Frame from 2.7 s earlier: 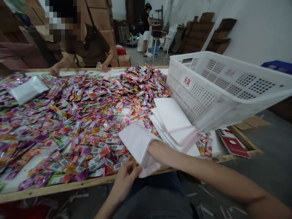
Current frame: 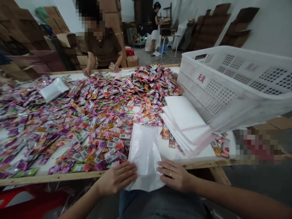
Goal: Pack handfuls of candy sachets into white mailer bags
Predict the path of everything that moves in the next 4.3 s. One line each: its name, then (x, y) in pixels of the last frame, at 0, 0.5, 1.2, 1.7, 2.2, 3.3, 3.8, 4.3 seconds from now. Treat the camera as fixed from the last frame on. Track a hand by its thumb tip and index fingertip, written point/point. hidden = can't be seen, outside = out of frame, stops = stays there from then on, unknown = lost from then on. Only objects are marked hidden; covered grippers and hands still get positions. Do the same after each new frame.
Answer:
white mailer bag: (145, 156) (147, 149) outside (23, 90) stops
left hand: (129, 182)/(140, 178) (136, 153)/(133, 155) (18, 73)/(43, 78) (111, 107)/(113, 96) (107, 99)/(113, 95) (134, 125)/(134, 121) (129, 119)/(129, 118) (127, 110)/(124, 111)
right hand: (165, 181)/(161, 181) (155, 152)/(157, 153) (168, 137)/(167, 143) (143, 109)/(139, 102) (133, 92)/(128, 91) (152, 127)/(153, 122) (155, 122)/(157, 119) (159, 118)/(160, 117)

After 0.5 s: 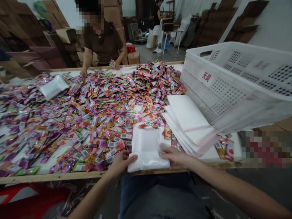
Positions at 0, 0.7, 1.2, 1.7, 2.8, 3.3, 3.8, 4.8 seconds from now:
white mailer bag: (148, 149) outside (21, 88) stops
left hand: (137, 155)/(134, 156) (13, 71)/(40, 76) (112, 106)/(114, 94) (108, 97)/(114, 93) (135, 125)/(136, 121) (130, 119)/(130, 117) (128, 109)/(125, 110) (135, 123)/(139, 123)
right hand: (157, 154)/(158, 154) (171, 139)/(169, 145) (145, 108)/(141, 101) (134, 90)/(129, 90) (154, 127)/(155, 122) (156, 122)/(159, 119) (161, 118)/(162, 117) (156, 129)/(156, 126)

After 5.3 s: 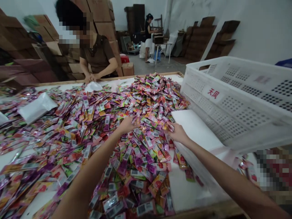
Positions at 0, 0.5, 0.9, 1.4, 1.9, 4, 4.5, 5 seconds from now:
left hand: (140, 126)/(138, 120) (134, 124)/(136, 122) (142, 140)/(142, 130) (121, 115)/(117, 115) (100, 118)/(98, 121) (130, 135)/(127, 128) (128, 130)/(126, 128) (126, 122)/(123, 120)
right hand: (163, 130)/(164, 129) (152, 119)/(153, 117) (152, 129)/(154, 125) (158, 122)/(158, 119) (155, 115)/(159, 115) unknown

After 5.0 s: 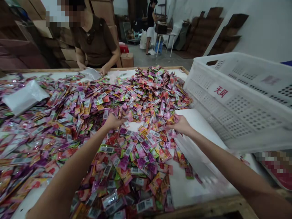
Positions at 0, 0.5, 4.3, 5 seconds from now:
white mailer bag: (202, 130) (202, 130) (145, 143) (143, 145)
handful of colorful candy sachets: (121, 117) (116, 112) (177, 173) (170, 168)
left hand: (127, 118)/(123, 116) (117, 115)/(118, 112) (164, 169)/(166, 167) (162, 160)/(165, 163)
right hand: (168, 124)/(170, 119) (160, 112)/(162, 110) (189, 196)/(179, 169) (171, 169)/(165, 157)

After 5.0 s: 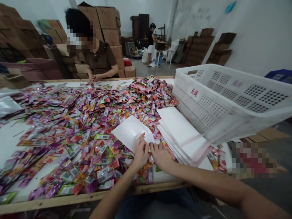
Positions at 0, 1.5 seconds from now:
white mailer bag: (133, 134) (157, 137)
handful of colorful candy sachets: (152, 151) (168, 168)
left hand: (146, 143)/(148, 146) (162, 171)/(153, 146)

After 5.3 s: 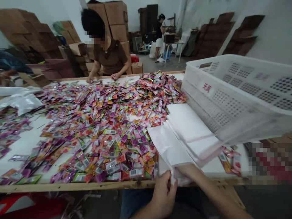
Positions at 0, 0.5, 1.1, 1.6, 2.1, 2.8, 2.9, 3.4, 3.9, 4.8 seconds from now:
white mailer bag: (170, 149) (168, 151) (165, 164) (165, 162) (159, 175) (159, 174) (161, 173) (165, 169) (111, 135) (22, 115)
left hand: (176, 179)/(176, 185) (176, 178)/(170, 165) (158, 183)/(146, 161) (160, 186)/(159, 185) (146, 198)/(150, 191) (141, 200)/(153, 197) (144, 199)/(154, 197) (153, 170)/(153, 169) (95, 138)/(104, 135) (134, 167)/(125, 146)

